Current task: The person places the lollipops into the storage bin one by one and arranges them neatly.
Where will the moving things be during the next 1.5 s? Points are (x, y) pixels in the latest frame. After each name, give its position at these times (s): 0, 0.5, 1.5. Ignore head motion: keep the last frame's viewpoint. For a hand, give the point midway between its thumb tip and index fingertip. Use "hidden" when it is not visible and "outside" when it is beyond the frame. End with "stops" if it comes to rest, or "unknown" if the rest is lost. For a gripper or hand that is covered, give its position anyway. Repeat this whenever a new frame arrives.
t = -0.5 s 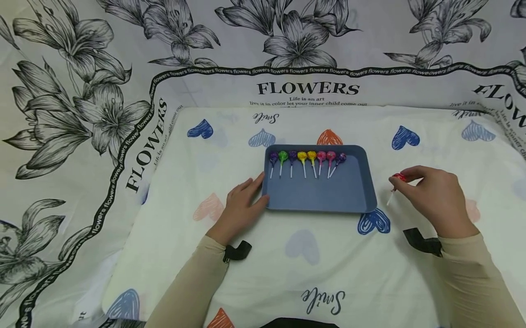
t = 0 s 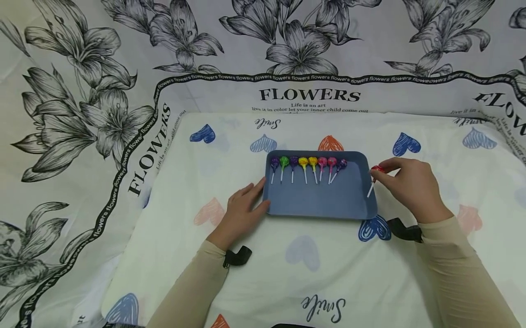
red lollipop: (376, 171) (364, 166) (353, 163)
right hand: (371, 171) (357, 167) (348, 164)

